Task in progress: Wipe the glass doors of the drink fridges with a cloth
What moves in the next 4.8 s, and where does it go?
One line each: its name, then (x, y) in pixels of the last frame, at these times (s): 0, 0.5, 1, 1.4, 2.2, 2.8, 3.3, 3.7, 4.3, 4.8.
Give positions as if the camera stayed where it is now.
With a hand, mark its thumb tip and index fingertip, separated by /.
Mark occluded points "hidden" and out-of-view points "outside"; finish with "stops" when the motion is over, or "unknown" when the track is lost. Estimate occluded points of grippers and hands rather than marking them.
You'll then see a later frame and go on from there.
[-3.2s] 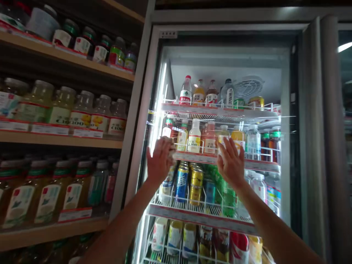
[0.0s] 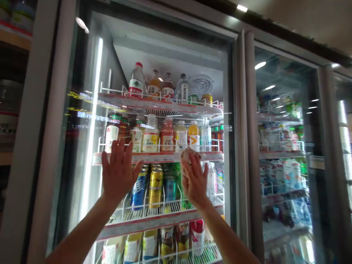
crumpled beige cloth: (189, 158) (211, 155) (197, 149) (186, 152) (197, 136) (212, 120) (210, 114) (192, 111) (161, 95) (177, 106)
left hand: (142, 161)/(132, 141) (142, 163)/(132, 145) (141, 163)/(133, 145) (141, 163)/(133, 145) (141, 164)/(132, 146) (130, 128)/(119, 112) (129, 129)/(118, 112) (115, 133)/(104, 115) (100, 137)/(91, 119) (102, 138)/(93, 120)
right hand: (188, 174)/(186, 160) (201, 167)/(203, 154) (192, 163)/(192, 149) (186, 165)/(182, 152) (197, 147)/(195, 134) (202, 131)/(203, 119) (199, 125)/(201, 112) (184, 123)/(182, 109) (154, 111)/(149, 97) (170, 123)/(166, 108)

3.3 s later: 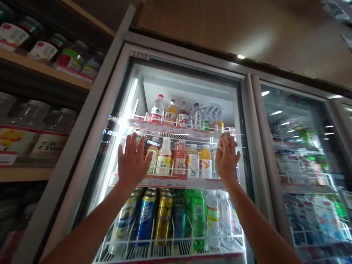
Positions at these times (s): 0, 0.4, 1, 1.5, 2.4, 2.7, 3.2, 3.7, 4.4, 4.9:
crumpled beige cloth: (225, 141) (209, 137) (180, 122) (194, 132) (237, 165) (210, 172) (236, 175) (236, 187) (173, 191) (148, 199)
left hand: (151, 152)/(144, 136) (139, 155)/(132, 138) (126, 158)/(121, 141) (127, 159)/(122, 142) (155, 167)/(150, 149) (162, 182)/(159, 162) (161, 184)/(159, 164) (158, 193)/(156, 174) (151, 202)/(150, 183) (130, 198)/(125, 178)
right hand: (215, 150)/(216, 137) (200, 147)/(199, 134) (174, 136)/(170, 123) (187, 147)/(184, 133) (225, 173)/(226, 160) (207, 186)/(202, 172) (224, 184)/(225, 169) (220, 196)/(222, 180) (180, 206)/(175, 190) (153, 218)/(147, 203)

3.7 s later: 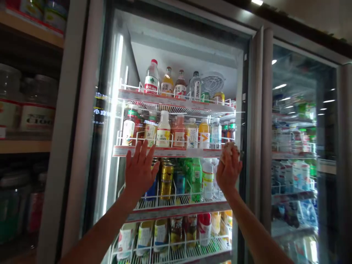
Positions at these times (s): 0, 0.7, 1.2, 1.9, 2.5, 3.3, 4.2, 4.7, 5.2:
crumpled beige cloth: (229, 153) (172, 159) (149, 166) (221, 150) (206, 156) (229, 160) (216, 137) (189, 125) (182, 107)
left hand: (158, 161)/(155, 144) (152, 168)/(150, 152) (133, 166)/(125, 148) (132, 166)/(124, 149) (147, 162)/(141, 146) unknown
right hand: (215, 162)/(218, 148) (179, 171)/(174, 157) (156, 180)/(149, 169) (209, 160)/(211, 147) (204, 169)/(203, 156) (217, 170)/(221, 158) (207, 149)/(209, 135) (187, 138)/(184, 124) (187, 119)/(182, 105)

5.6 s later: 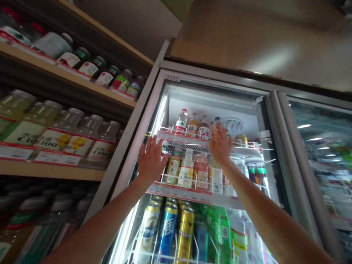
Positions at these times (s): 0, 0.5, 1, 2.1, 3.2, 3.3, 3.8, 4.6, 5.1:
crumpled beige cloth: (216, 131) (175, 124) (157, 141) (181, 208) (216, 191) (204, 194) (220, 195) (249, 203) (222, 183)
left hand: (167, 153)/(162, 140) (141, 147)/(142, 135) (133, 150)/(134, 139) (158, 203)/(156, 182) (173, 193)/(173, 175) (173, 193)/(173, 175) (173, 193)/(173, 175) (190, 194)/(190, 174) (191, 190)/(190, 172)
right hand: (213, 141)/(210, 130) (177, 138)/(171, 127) (159, 157)/(151, 146) (185, 222)/(175, 205) (211, 207)/(211, 189) (206, 209)/(203, 191) (221, 211)/(216, 195) (248, 217)/(245, 199) (229, 196)/(223, 182)

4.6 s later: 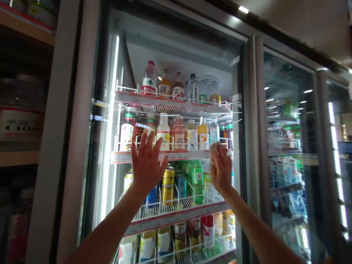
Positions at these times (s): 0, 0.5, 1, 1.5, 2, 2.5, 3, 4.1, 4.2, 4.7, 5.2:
crumpled beige cloth: (217, 153) (196, 141) (207, 127) (208, 120) (236, 115) (224, 113) (209, 106) (181, 130) (194, 123) (211, 118) (221, 118)
left hand: (164, 156)/(161, 137) (165, 152)/(162, 134) (163, 131)/(152, 113) (161, 126)/(150, 110) (159, 127)/(149, 111) (158, 127)/(147, 111) (157, 127)/(147, 112) (154, 126)/(148, 113) stops
right hand: (216, 162)/(214, 150) (201, 150)/(196, 139) (209, 137)/(207, 123) (206, 130)/(206, 116) (226, 123)/(229, 111) (216, 124)/(216, 109) (200, 119)/(198, 104) (188, 138)/(182, 124) (200, 135)/(195, 121) (209, 131)/(205, 118) (213, 130)/(214, 115)

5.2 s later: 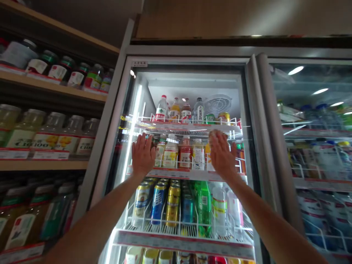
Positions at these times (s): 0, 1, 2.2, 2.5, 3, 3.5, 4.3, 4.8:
crumpled beige cloth: (216, 139) (190, 148) (156, 148) (165, 152) (160, 153) (151, 151) (180, 170) (161, 165)
left hand: (154, 147)/(152, 135) (190, 156)/(194, 145) (165, 151)/(162, 139) (170, 162)/(173, 149) (167, 162)/(170, 150) (160, 161)/(162, 148) (185, 180)/(190, 169) (168, 175)/(171, 163)
right hand: (209, 151)/(208, 136) (232, 158)/(237, 145) (215, 164)/(216, 150) (215, 165)/(216, 150) (215, 165)/(215, 152) (215, 165)/(215, 151) (214, 165)/(216, 152) (211, 167)/(215, 153)

